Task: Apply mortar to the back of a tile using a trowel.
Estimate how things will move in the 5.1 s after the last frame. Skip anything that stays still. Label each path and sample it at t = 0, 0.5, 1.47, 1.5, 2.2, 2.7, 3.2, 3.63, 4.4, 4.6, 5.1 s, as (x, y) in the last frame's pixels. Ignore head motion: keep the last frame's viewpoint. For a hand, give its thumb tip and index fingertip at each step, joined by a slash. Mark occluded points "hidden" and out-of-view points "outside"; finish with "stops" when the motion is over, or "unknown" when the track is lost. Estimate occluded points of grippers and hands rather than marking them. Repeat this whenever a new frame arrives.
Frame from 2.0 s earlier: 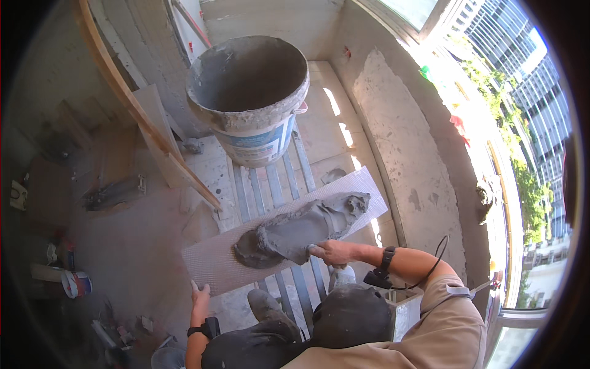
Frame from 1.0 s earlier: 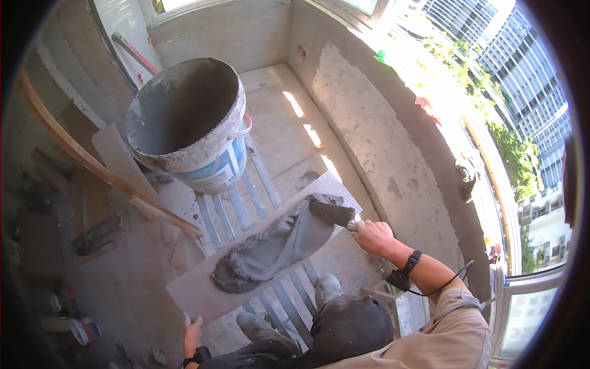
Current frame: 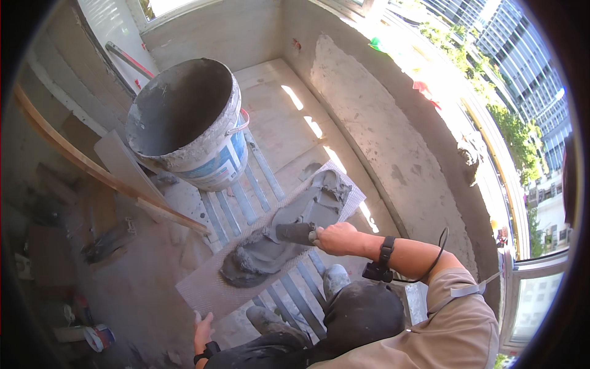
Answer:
metal trowel: (299, 234) (350, 211) (360, 197) (363, 196) (361, 173) (355, 219) (328, 258) (356, 211) (266, 224) (283, 250) (240, 293)
left hand: (211, 313)/(195, 310) (209, 312)/(195, 309) (208, 316)/(194, 312) (209, 315)/(194, 312) (202, 314)/(193, 312) (187, 309)/(192, 311) (180, 307)/(188, 310) (183, 311)/(192, 313) (190, 302)/(198, 306) stops
right hand: (318, 239)/(328, 236) (365, 214)/(371, 224) (371, 211)/(380, 215) (372, 209)/(380, 213) (367, 186)/(370, 197) (364, 240)/(368, 242) (357, 264)/(358, 257) (365, 237)/(367, 233) (288, 221)/(302, 232) (295, 254)/(296, 269) (253, 298)/(261, 309)

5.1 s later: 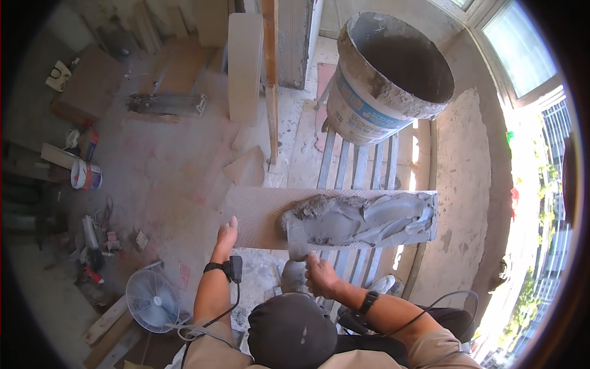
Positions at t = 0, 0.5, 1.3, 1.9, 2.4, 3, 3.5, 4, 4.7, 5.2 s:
metal trowel: (299, 242) (294, 231) (274, 240) (303, 218) (260, 250) (253, 237) (242, 225) (228, 235) (258, 232) (318, 225)
left hand: (228, 215)/(229, 222) (233, 216)/(232, 222) (233, 216)/(232, 224) (234, 217)/(233, 224) (224, 223)/(236, 229) (209, 234)/(226, 237) (204, 282)/(220, 282) (211, 289)/(227, 290) (216, 283)/(230, 285) (217, 267)/(231, 270)
right hand: (308, 253)/(305, 268) (305, 238)/(302, 255) (287, 249)/(284, 267) (309, 232)/(317, 237) (277, 258)/(286, 269) (267, 259)/(271, 257) (251, 243)/(253, 242) (240, 249)/(245, 252) (274, 241)/(275, 236) (334, 240)/(334, 239)

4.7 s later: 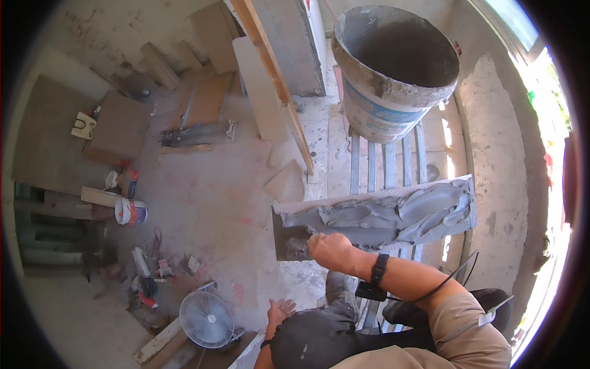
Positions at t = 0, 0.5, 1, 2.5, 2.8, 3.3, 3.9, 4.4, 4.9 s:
metal trowel: (301, 244) (356, 230) (389, 215) (411, 263) (391, 258) (379, 262) (454, 60) (456, 168) hidden
large white and blue mortar bucket: (393, 74) (393, 74) (393, 74) (393, 74) (393, 74) (393, 74) (389, 71) (427, 107) (434, 145)
left hand: (268, 296)/(283, 296) (268, 280)/(282, 281) (265, 273)/(278, 274) (251, 271)/(256, 270) (254, 276)/(257, 274) (253, 283)/(258, 283) (339, 65)/(335, 82) (399, 112)/(379, 93) (432, 191)/(412, 140)
right hand: (317, 250)/(317, 245) (373, 242)/(374, 241) (403, 233)/(405, 234) (436, 271)/(436, 262) (419, 266)/(418, 257) (406, 265)/(404, 259) (483, 122)/(482, 105) (483, 197)/(482, 187) (438, 140)/(439, 134)

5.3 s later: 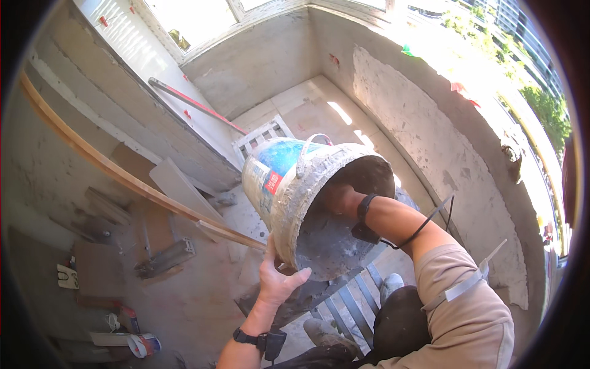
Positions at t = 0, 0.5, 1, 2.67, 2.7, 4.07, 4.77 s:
metal trowel: hidden hidden (307, 183) (311, 296) (306, 298) (279, 298) (302, 296)
large white and blue mortar bucket: (318, 207) (321, 206) (282, 161) (234, 178) stops
left hand: (309, 267)/(280, 228) (311, 271)/(280, 226) (226, 193)/(229, 177) (251, 319)/(263, 320) (249, 321)/(261, 322) (251, 318)/(264, 315) unknown
right hand: (329, 204)/(327, 199) (310, 231)/(311, 230) (366, 210)/(362, 202) (333, 299)/(336, 310) (326, 304)/(330, 314) (298, 304)/(302, 296) (320, 299)/(330, 295)

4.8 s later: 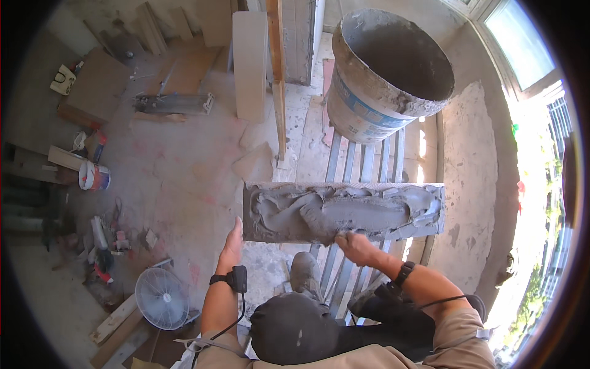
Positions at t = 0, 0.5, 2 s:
metal trowel: (321, 225) (309, 247) (265, 235)
right hand: (338, 240)/(344, 242) (328, 255)/(337, 259) (288, 244)/(295, 240)

